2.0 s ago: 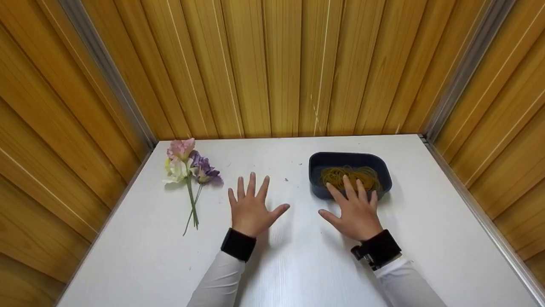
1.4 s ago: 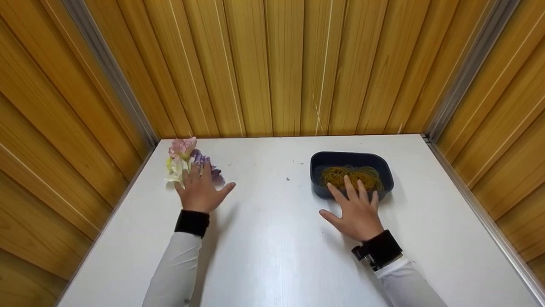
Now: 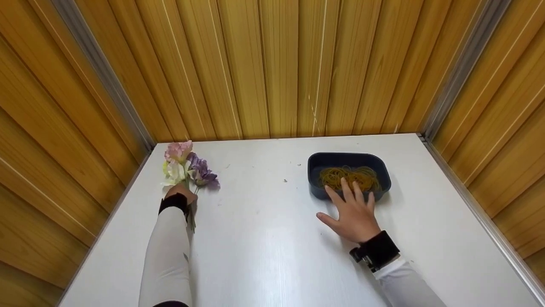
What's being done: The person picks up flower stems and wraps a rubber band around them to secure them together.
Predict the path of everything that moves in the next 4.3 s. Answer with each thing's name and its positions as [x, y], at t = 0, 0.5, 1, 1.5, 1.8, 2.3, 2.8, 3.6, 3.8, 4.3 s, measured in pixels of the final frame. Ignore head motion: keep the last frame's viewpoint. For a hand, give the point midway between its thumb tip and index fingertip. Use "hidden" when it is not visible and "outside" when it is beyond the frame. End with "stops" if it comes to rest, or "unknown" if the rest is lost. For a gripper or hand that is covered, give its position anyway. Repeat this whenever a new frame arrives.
bunch of artificial flowers: [187, 175] [186, 173] [193, 151] [244, 135] [263, 139] [260, 143] [254, 150] [260, 150] [272, 149] [274, 139]
left hand: [195, 200] [194, 198] [210, 176] [262, 161] [283, 163] [284, 164] [274, 165] [270, 167] stops

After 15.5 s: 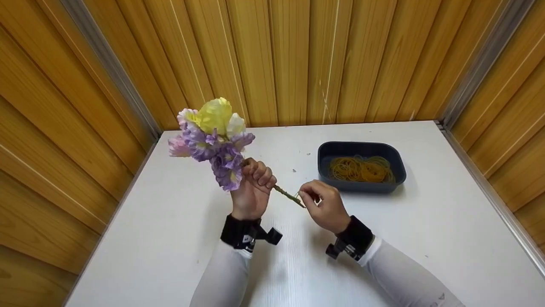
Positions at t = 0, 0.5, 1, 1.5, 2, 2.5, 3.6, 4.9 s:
bunch of artificial flowers: [230, 154] [246, 155] [237, 154] [238, 153] [243, 145] [248, 142] [250, 142] [255, 143]
left hand: [255, 174] [270, 176] [262, 171] [263, 168] [283, 168] [289, 174] [292, 180] [294, 179]
right hand: [304, 197] [300, 201] [304, 206] [305, 211] [307, 201] [305, 201] [309, 202] [313, 207]

